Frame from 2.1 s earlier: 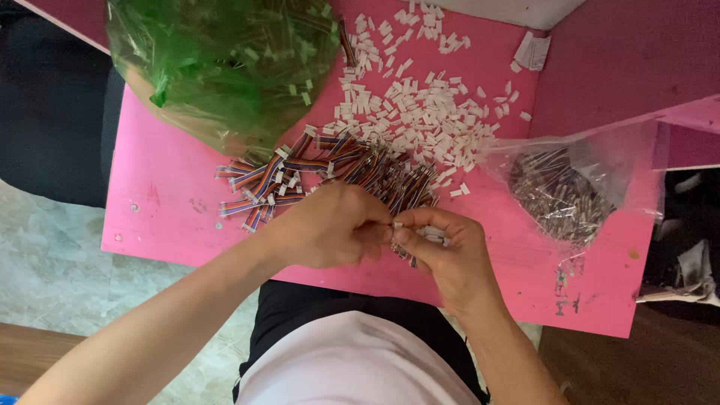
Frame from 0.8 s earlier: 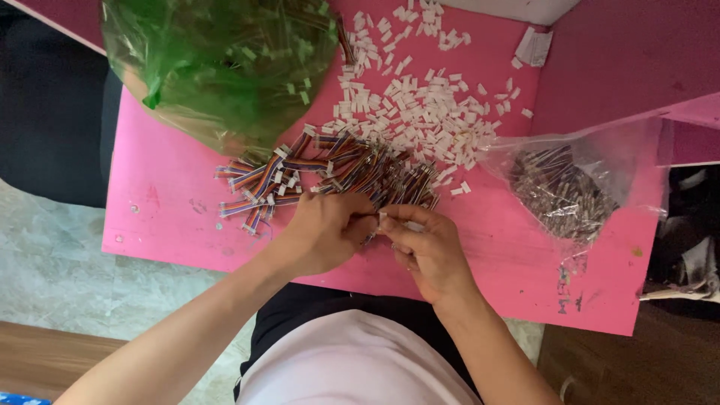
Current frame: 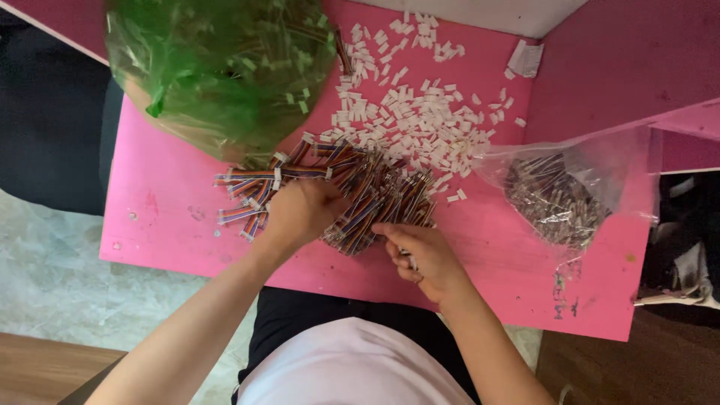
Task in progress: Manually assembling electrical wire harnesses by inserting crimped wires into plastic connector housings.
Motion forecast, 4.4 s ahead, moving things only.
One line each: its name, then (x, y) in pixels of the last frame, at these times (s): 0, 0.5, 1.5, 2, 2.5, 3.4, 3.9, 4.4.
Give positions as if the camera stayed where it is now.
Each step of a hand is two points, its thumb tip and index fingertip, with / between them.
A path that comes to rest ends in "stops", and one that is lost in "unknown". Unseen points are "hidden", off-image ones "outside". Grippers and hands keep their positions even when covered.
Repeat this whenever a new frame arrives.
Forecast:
multicolored ribbon cable: hidden (382, 227) (379, 258) (378, 262) (360, 270) (359, 269) (361, 267) (374, 245)
handful of white connector housings: (411, 260) (422, 261) (450, 262) (450, 281) (454, 280) (456, 277) (457, 277) (441, 249)
white connector housing: hidden hidden (414, 239) (413, 261) (409, 258) (411, 258) (408, 257) (401, 247)
left hand: (345, 203)/(334, 203) (386, 222)/(398, 225) (397, 250)/(406, 251) (400, 270)/(408, 273) (391, 268)/(390, 277) (392, 267)/(391, 279) (395, 271)/(393, 277) (386, 252)/(372, 267)
right hand: (390, 231)/(375, 233) (377, 263)/(373, 267) (437, 236)/(429, 234) (427, 267)/(406, 251) (422, 259)/(408, 252) (425, 258)/(413, 248) (421, 254)/(409, 248) (407, 253)/(403, 241)

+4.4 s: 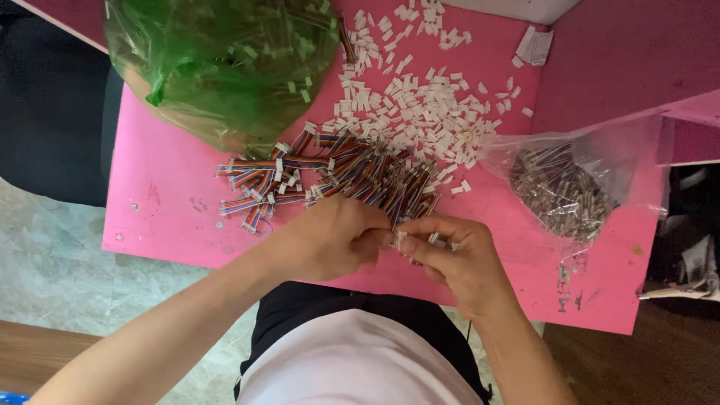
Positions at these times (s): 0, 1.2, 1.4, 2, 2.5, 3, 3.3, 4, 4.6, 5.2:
multicolored ribbon cable: (371, 237) (369, 236) (373, 233) (366, 227) (371, 227) (368, 221) (268, 166) hidden hidden hidden
multicolored ribbon cable: hidden hidden hidden hidden hidden hidden hidden (385, 201) (384, 248) (377, 241)
handful of white connector housings: (440, 241) (434, 234) (436, 236) (429, 232) (432, 233) (421, 231) (439, 258) (439, 253) stops
white connector housing: (399, 239) (397, 229) (398, 229) (394, 227) (395, 228) (388, 224) (296, 164) hidden hidden hidden
left hand: (384, 244)/(370, 259) (387, 232)/(376, 243) (382, 225)/(376, 232) (378, 230)/(376, 231) (374, 231)/(368, 232) (373, 227)/(370, 228) (284, 175)/(288, 170) (374, 222)/(378, 213) (400, 237)/(407, 247) (395, 222)/(404, 229)
right hand: (405, 245)/(401, 232) (401, 232)/(398, 223) (402, 232)/(399, 223) (398, 231)/(396, 221) (402, 232)/(398, 223) (392, 228)/(389, 220) (425, 207)/(411, 212) (384, 237)/(380, 245) (417, 209)/(404, 213) (437, 212)/(401, 199)

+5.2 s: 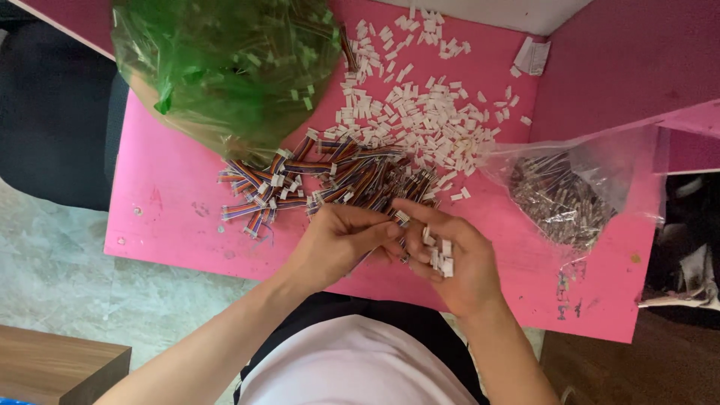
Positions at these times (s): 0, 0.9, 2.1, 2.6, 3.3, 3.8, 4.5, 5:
multicolored ribbon cable: (376, 246) (366, 268) (353, 265) (371, 239) (312, 182) hidden hidden hidden
multicolored ribbon cable: hidden hidden hidden hidden hidden hidden (402, 168) (388, 221)
handful of white connector housings: (441, 256) (451, 274) (447, 271) (440, 244) (435, 249) (432, 253) hidden hidden
white connector housing: hidden (412, 248) (405, 252) (401, 237) (334, 176) hidden hidden hidden
left hand: (394, 228)/(403, 235) (395, 258)/(398, 264) (387, 259)/(386, 268) (378, 249)/(379, 258) (315, 195)/(322, 194) (309, 168)/(308, 167) (393, 170)/(391, 173) (396, 194)/(410, 200)
right hand: (435, 218)/(400, 205) (425, 244)/(406, 237) (417, 259)/(408, 242) (405, 242)/(401, 227) (420, 227)/(413, 216) (417, 210)/(405, 210) (394, 200)/(380, 199) (416, 242)/(400, 228)

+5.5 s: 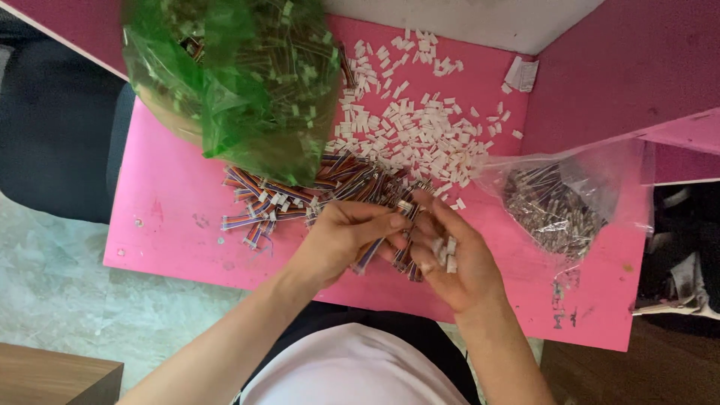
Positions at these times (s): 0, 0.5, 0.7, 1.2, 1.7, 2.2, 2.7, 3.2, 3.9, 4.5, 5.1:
multicolored ribbon cable: (379, 240) (369, 258) (370, 255) (364, 260) (351, 266) (353, 262) (347, 265) (354, 264) (347, 277) (375, 250) (354, 276)
handful of white connector housings: (447, 253) (435, 263) (435, 271) (441, 286) (445, 286) (441, 284) (441, 275) (439, 276) (435, 261) (441, 274) (448, 287)
white connector housing: hidden hidden hidden (402, 253) (399, 258) (398, 255) (397, 255) (396, 259) (394, 266) (403, 241) (406, 254)
left hand: (396, 220)/(405, 229) (389, 242)/(398, 253) (388, 251)/(397, 259) (385, 262)/(393, 269) (379, 262)/(378, 273) (381, 269)/(375, 279) (378, 263)/(377, 274) (381, 265)/(376, 276) (381, 273)/(375, 289) (394, 258)/(400, 255) (388, 269)/(386, 283)
right hand: (442, 205)/(419, 200) (417, 233)/(413, 219) (414, 243)/(402, 224) (410, 257)/(395, 251) (415, 260)/(401, 252) (411, 254)/(396, 248) (405, 260)/(397, 249) (410, 262)/(397, 251) (405, 266)/(394, 255) (413, 240)/(401, 244) (419, 259)/(403, 244)

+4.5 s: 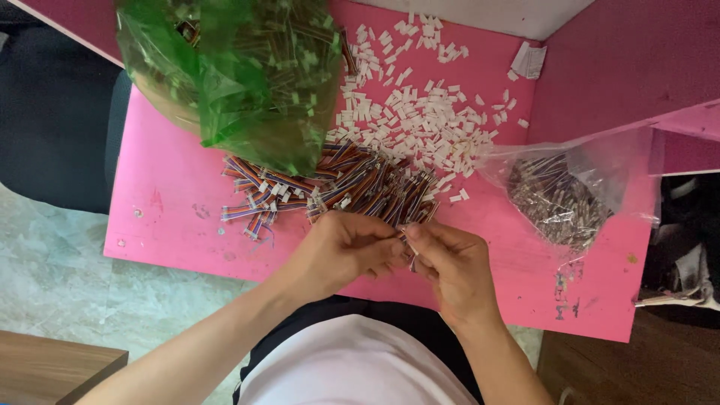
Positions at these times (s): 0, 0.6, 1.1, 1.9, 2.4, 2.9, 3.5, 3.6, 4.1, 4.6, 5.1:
multicolored ribbon cable: (377, 241) (356, 267) (355, 265) (372, 241) (361, 253) (361, 255) (365, 232) (364, 233) (366, 236) (367, 236) (368, 229)
handful of white connector housings: (444, 265) (451, 278) (450, 279) (436, 246) (436, 245) (433, 248) (429, 240) stops
white connector housing: (405, 232) (408, 245) (406, 249) (398, 237) (399, 243) (395, 245) (395, 234) (396, 236) (391, 242) (390, 239) (395, 235)
left hand: (397, 249)/(402, 246) (390, 259)/(388, 274) (390, 259)/(387, 273) (385, 250)/(375, 260) (376, 239)/(386, 257) (376, 249)/(373, 249) (378, 238)/(381, 236) (382, 234)/(384, 219) (370, 242)/(373, 240) (374, 238)/(376, 237) (374, 236)/(374, 229)
right hand: (415, 230)/(403, 234) (422, 250)/(405, 234) (423, 253)/(406, 237) (399, 249)/(396, 235) (406, 250)/(398, 237) (401, 252)/(393, 240) (401, 241)/(396, 230) (404, 242)/(397, 230) (397, 252)/(391, 236) (394, 246)/(389, 233) (401, 239)/(396, 228)

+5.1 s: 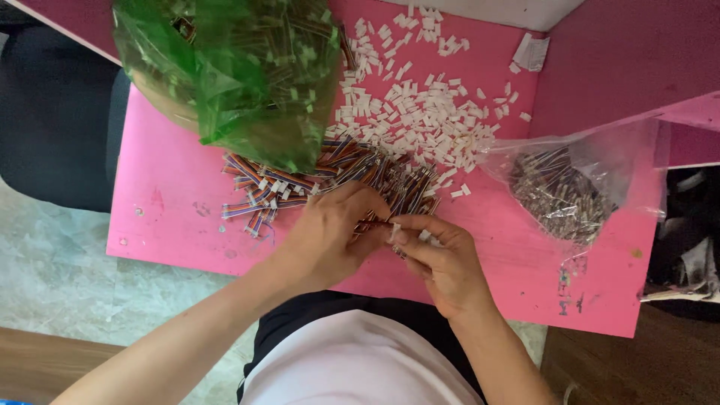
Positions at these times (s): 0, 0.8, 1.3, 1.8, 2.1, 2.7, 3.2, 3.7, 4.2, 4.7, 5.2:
multicolored ribbon cable: (367, 226) (254, 181) hidden hidden hidden hidden hidden hidden hidden hidden hidden
multicolored ribbon cable: hidden hidden (381, 216) (387, 209) (380, 225) (383, 250) (373, 252) (371, 251) (364, 258) (363, 259) (357, 263)
handful of white connector housings: (430, 239) (452, 246) hidden hidden hidden (450, 257) (441, 258) (434, 259) (430, 267) (435, 276) (438, 277)
white connector housing: hidden hidden hidden hidden hidden hidden hidden (403, 236) (397, 246) (399, 254) (405, 257)
left hand: (373, 232)/(372, 226) (287, 187)/(280, 166) (372, 230)/(367, 233) (391, 227)/(394, 242) (386, 210)/(399, 221) (403, 241)/(407, 253) (393, 227)/(403, 237) (385, 251)/(397, 256) (380, 260)/(392, 266) (381, 260)/(390, 264) (381, 264)/(383, 273)
right hand: (401, 236)/(395, 224) (446, 207)/(429, 216) (384, 245)/(376, 253) (387, 253)/(376, 252) (404, 254)/(390, 249) (427, 213)/(409, 220) (420, 214)/(405, 222) (418, 238)/(402, 220) (413, 250)/(402, 231) (416, 254)/(406, 246) (418, 259)/(407, 248)

